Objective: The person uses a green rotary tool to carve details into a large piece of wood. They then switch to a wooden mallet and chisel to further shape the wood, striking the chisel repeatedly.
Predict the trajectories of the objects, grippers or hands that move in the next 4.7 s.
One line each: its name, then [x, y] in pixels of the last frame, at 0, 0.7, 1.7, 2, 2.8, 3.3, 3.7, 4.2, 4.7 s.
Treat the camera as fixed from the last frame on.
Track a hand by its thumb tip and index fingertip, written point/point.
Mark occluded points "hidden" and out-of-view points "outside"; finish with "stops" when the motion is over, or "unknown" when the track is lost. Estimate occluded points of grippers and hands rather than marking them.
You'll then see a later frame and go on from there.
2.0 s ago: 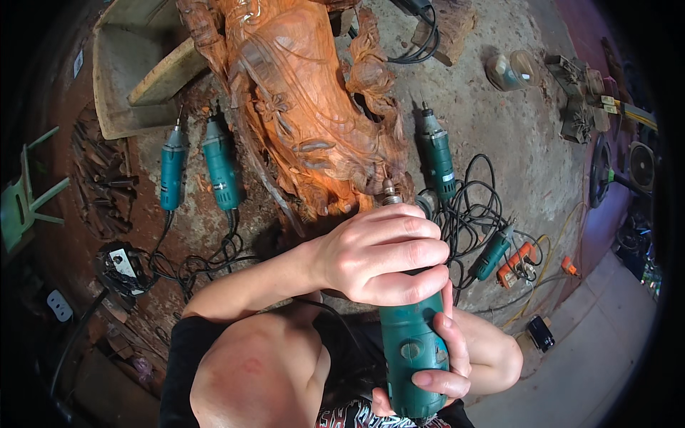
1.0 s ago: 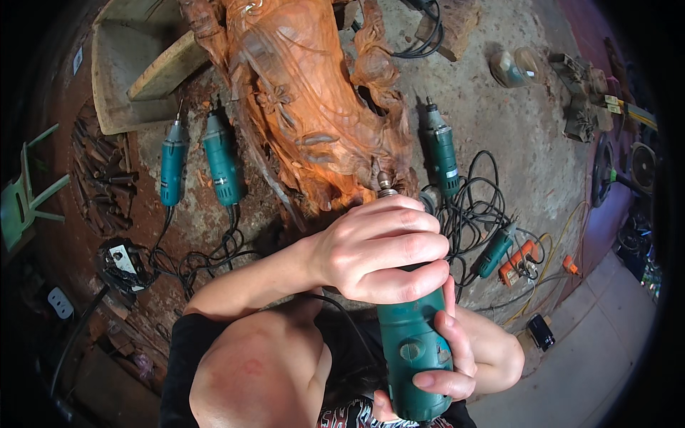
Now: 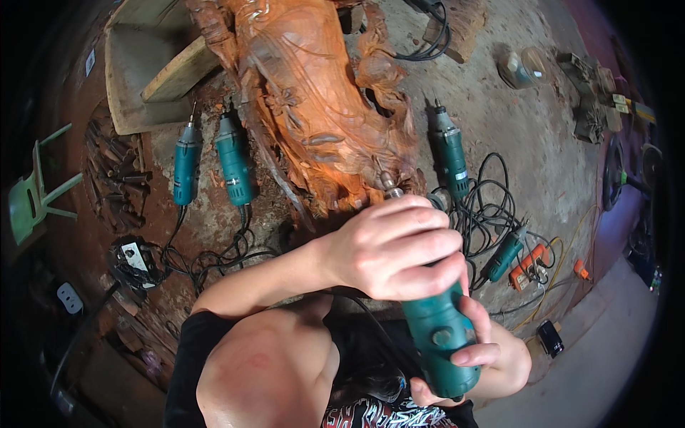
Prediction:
green rotary tool: [431, 305] [502, 286] [491, 290] [494, 285] [419, 313] [422, 309] [449, 297] [460, 285] [463, 281]
left hand: [449, 268]/[456, 258] [500, 249]/[516, 247] [497, 244]/[503, 239] [497, 245]/[507, 238] [441, 278]/[453, 266] [444, 262]/[454, 258] [469, 259]/[486, 263] [464, 247]/[479, 240] [460, 244]/[476, 234]
right hand: [412, 387]/[461, 360] [499, 400]/[562, 318] [462, 422]/[550, 337] [476, 409]/[553, 326] [407, 382]/[407, 344] [406, 380]/[440, 359] [429, 384]/[476, 357] [450, 378]/[498, 334] [453, 377]/[503, 328]

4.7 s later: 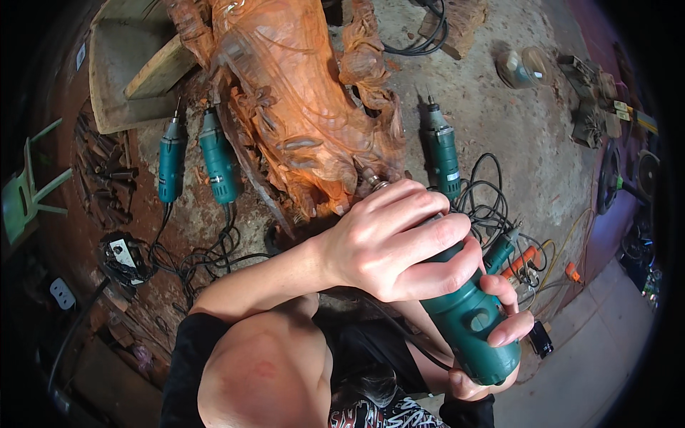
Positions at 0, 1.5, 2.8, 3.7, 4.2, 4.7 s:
green rotary tool: [448, 293] [436, 305] [242, 415] [46, 159] hidden hidden
large carved wooden statue: [303, 100] [303, 100] [303, 100] [303, 100] [303, 100] [292, 134]
left hand: [446, 253]/[464, 245] [437, 272]/[454, 260] [217, 373]/[208, 421] unknown
right hand: [436, 389]/[490, 343] [423, 388]/[466, 364] [543, 341]/[568, 315] [454, 278]/[455, 262] [504, 207]/[490, 175] [391, 158]/[351, 153]

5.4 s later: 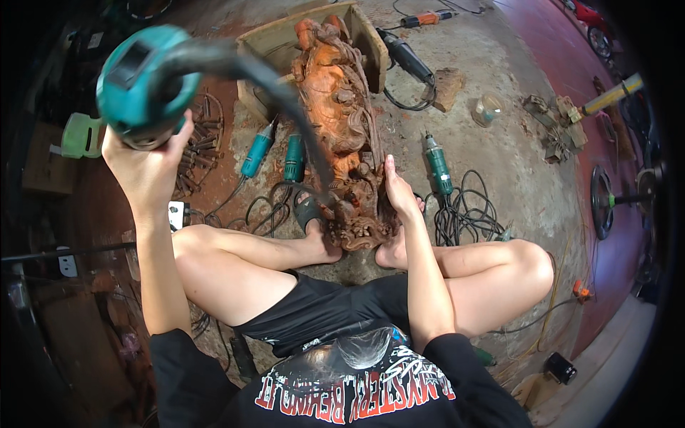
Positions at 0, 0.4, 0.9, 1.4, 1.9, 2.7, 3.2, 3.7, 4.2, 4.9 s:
green rotary tool: [148, 96] [412, 191] [417, 149] [405, 141] [417, 131] [413, 126] [411, 123] [411, 124] [395, 133] [397, 133]
left hand: [193, 116]/[169, 95] [399, 173]/[397, 159] [414, 137]/[406, 127] [404, 128]/[396, 116] [408, 126]/[404, 112] [403, 122]/[400, 108] [399, 116]/[397, 104] [397, 115]/[396, 104] [392, 123]/[390, 112] [394, 124]/[392, 114]
right hand: [392, 157]/[390, 169] [414, 183]/[412, 174] [440, 205]/[447, 150] [436, 179]/[439, 131] [454, 146]/[446, 109] [451, 149]/[442, 103] [446, 145]/[439, 99] [444, 145]/[444, 102] [413, 173]/[419, 125] [418, 170]/[420, 122]

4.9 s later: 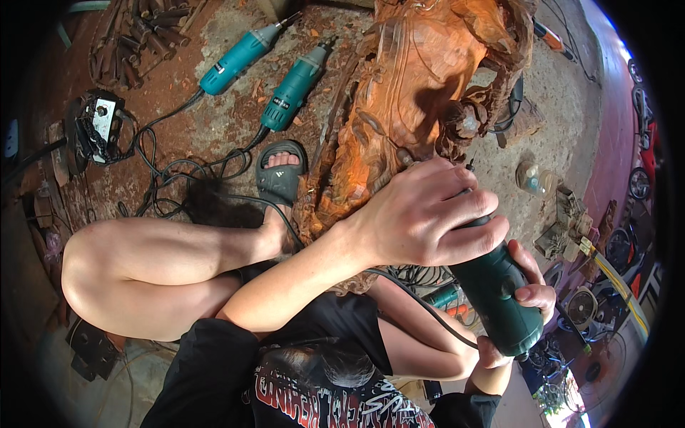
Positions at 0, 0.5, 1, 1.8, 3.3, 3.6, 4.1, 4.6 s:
green rotary tool: [482, 267] [479, 273] [478, 271] [479, 266] [484, 283] [489, 286] [463, 294] [463, 296]
left hand: [484, 231]/[498, 226] [484, 232]/[498, 228] [486, 231]/[496, 225] [484, 229]/[500, 222] [490, 244]/[502, 235] [491, 249]/[504, 241] [474, 258]/[486, 250] [472, 257]/[485, 250]
right hand: [461, 365]/[515, 297] [457, 370]/[509, 307] [454, 367]/[507, 310] [451, 373]/[509, 305] [458, 385]/[516, 312] [460, 380]/[515, 316] [430, 393]/[485, 339] [435, 397]/[486, 342]

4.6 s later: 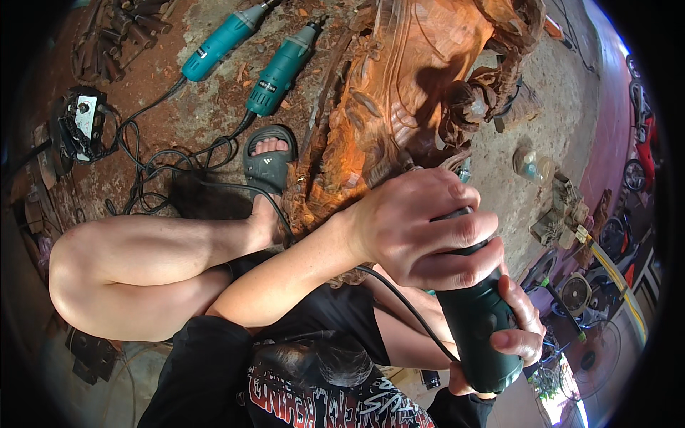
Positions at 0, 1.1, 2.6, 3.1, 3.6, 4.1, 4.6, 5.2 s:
green rotary tool: [468, 294] [479, 299] [489, 292] [493, 296] [494, 299] [476, 304] [475, 296] [475, 294]
left hand: [478, 252]/[493, 247] [486, 259]/[502, 250] [494, 256]/[505, 245] [494, 258]/[507, 251] [495, 266]/[511, 260] [486, 283]/[506, 297] [476, 271]/[502, 280] [480, 263]/[505, 276]
right hand: [438, 396]/[491, 343] [448, 395]/[508, 338] [483, 327]/[516, 322] [457, 389]/[518, 333] [468, 396]/[521, 334] [468, 352]/[503, 345] [480, 365]/[503, 334] [485, 360]/[506, 332]

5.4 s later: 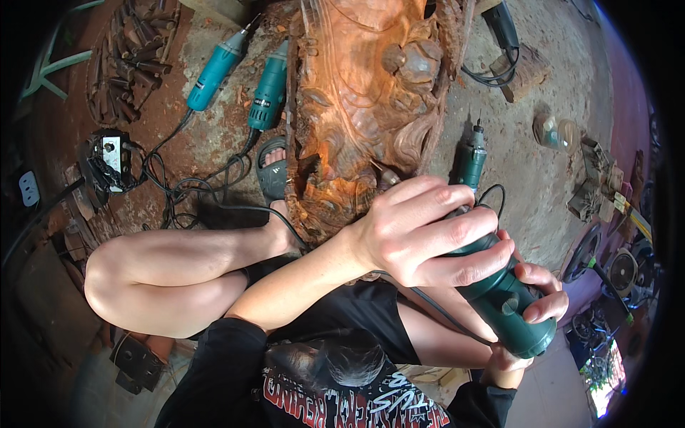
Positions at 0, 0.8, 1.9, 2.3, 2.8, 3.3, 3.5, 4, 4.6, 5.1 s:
green rotary tool: [484, 278] [486, 274] [484, 280] [485, 288] [465, 312] [457, 319] [455, 318] [454, 314] [452, 317] [437, 345]
left hand: [481, 241]/[508, 249] [481, 236]/[509, 239] [495, 250]/[512, 258] [487, 252]/[512, 263] [479, 272]/[495, 307] [472, 266]/[487, 306] [473, 260]/[486, 306] [476, 257]/[486, 299] [476, 270]/[486, 300] [469, 305]/[474, 318]
right hand: [495, 324]/[522, 322] [493, 352]/[529, 312] [488, 368]/[532, 317] [485, 324]/[519, 316] [456, 399]/[503, 366] [442, 403]/[486, 372] [438, 405]/[485, 374] [432, 396]/[481, 378] [425, 400]/[486, 383] [401, 388]/[455, 398]

